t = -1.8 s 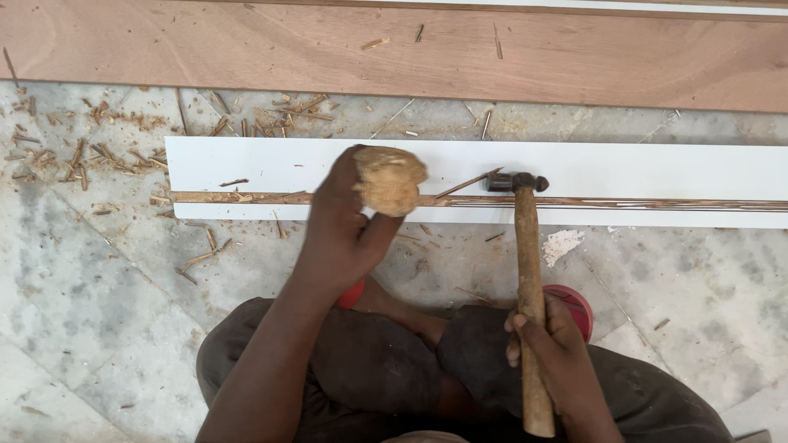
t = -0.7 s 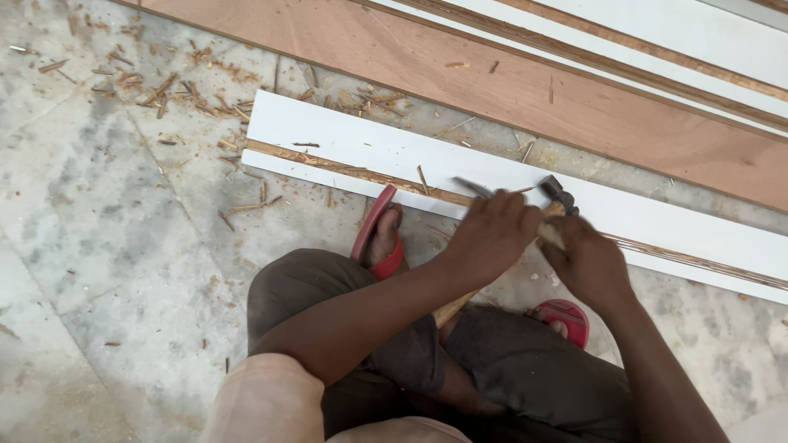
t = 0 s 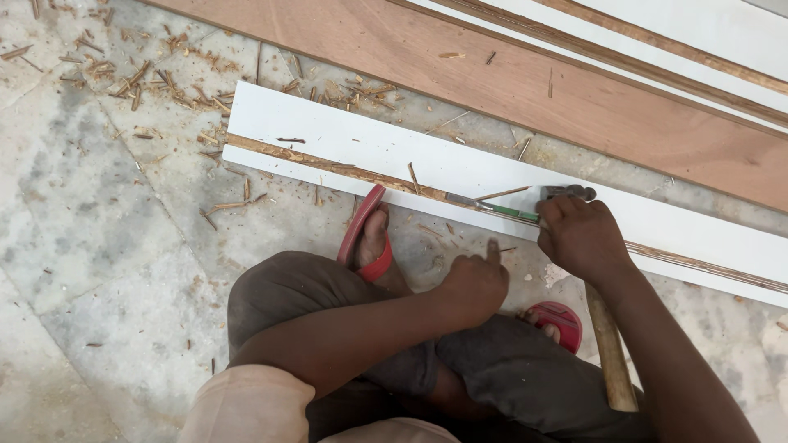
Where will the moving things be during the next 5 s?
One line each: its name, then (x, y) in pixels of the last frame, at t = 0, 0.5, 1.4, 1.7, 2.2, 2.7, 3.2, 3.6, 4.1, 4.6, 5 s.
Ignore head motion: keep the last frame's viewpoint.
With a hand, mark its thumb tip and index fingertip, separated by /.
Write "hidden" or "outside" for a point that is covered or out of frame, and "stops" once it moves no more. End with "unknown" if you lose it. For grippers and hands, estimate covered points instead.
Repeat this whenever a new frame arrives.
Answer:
chisel with green neck and wooden handle: (511, 213) (504, 221) (471, 210) (447, 196) (424, 190) (421, 190) (429, 196) (409, 178) (376, 170) (424, 180) (407, 176)
left hand: (488, 292)/(489, 272) (468, 293)/(462, 267) (459, 304)/(446, 277) (448, 290)/(437, 264) (440, 287)/(432, 261) (439, 285)/(432, 258) (442, 281)/(434, 255) (440, 277)/(433, 251) (448, 276)/(442, 249) (450, 273)/(440, 253) (450, 269)/(441, 249)
right hand: (543, 232)/(545, 212) (529, 239)/(486, 216) (485, 224)/(449, 206) (468, 213)/(444, 190) (449, 216)/(422, 188) (444, 224)/(426, 187) (444, 209)/(426, 184) (411, 195)/(410, 176) (389, 180)/(378, 164) (442, 195)/(417, 170) (429, 199)/(402, 169)

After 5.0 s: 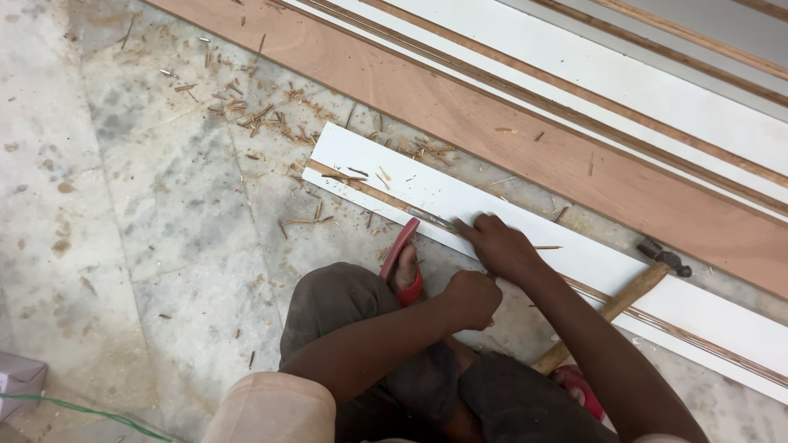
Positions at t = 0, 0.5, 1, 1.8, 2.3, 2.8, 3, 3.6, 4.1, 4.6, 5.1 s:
chisel with green neck and wooden handle: (458, 229) (483, 236) (456, 218) (424, 201) (446, 215) (429, 208) (402, 182) (479, 224) (489, 229) (476, 227) (460, 226)
left hand: (488, 323)/(482, 302) (502, 330)/(499, 313) (500, 331)/(496, 311) (499, 333)/(500, 321) (505, 328)/(504, 317) (511, 325)/(512, 316) (510, 308)/(511, 298) (446, 270)/(451, 235) (447, 294)/(455, 246) (433, 290)/(449, 242) (425, 293)/(444, 247)
right hand: (476, 252)/(455, 222) (497, 250)/(489, 235) (472, 231)/(457, 218) (443, 210)/(424, 195) (470, 230)/(449, 212) (448, 220)/(428, 203) (423, 192)/(411, 182) (496, 238)/(491, 221) (503, 242)/(497, 226) (497, 242)/(494, 229) (477, 242)/(474, 229)

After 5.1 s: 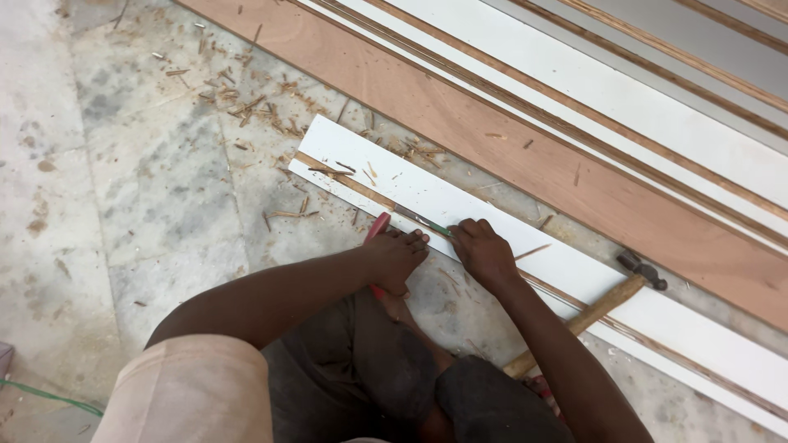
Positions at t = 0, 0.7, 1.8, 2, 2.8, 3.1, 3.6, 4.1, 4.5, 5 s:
chisel with green neck and wooden handle: (441, 230) (428, 221) (479, 248) (471, 249) (469, 250) (471, 245) (434, 222) (428, 220) (366, 180) (370, 187)
right hand: (457, 247)/(454, 234) (443, 233)/(442, 221) (491, 264)/(491, 251) (492, 268)/(491, 256) (479, 262)/(478, 250) (488, 261)/(488, 249) (447, 236)/(445, 225) (444, 233)/(439, 224) (386, 196)/(379, 187) (396, 197)/(392, 193)

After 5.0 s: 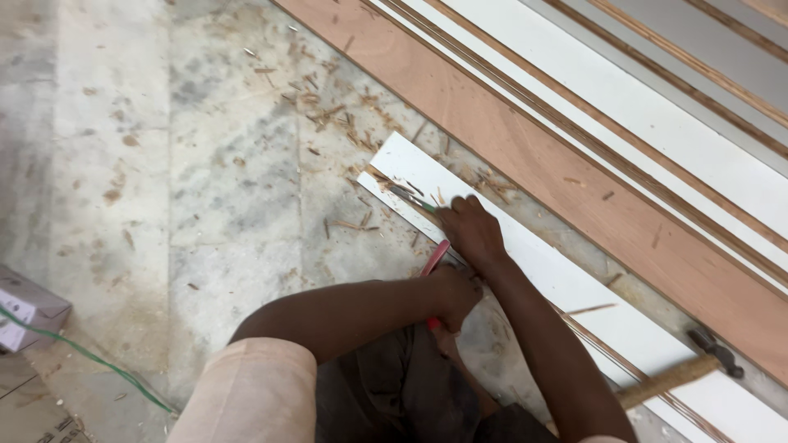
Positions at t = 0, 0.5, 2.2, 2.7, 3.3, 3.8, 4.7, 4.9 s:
chisel with green neck and wooden handle: (427, 208) (440, 210) (489, 252) (484, 246) (474, 230) (476, 246) (414, 205) (448, 227)
left hand: (449, 331)/(473, 291) (457, 334)/(483, 289) (429, 200)/(417, 189) (387, 206)/(362, 174) (387, 172)/(384, 169) (370, 182)/(369, 180) (367, 185)/(362, 186) (369, 186)/(363, 188)
right hand: (452, 223)/(448, 218) (456, 219)/(456, 216) (502, 266)/(504, 246) (494, 261)/(496, 242) (493, 259)/(482, 235) (485, 267)/(470, 241) (437, 230)/(416, 207) (461, 248)/(442, 224)

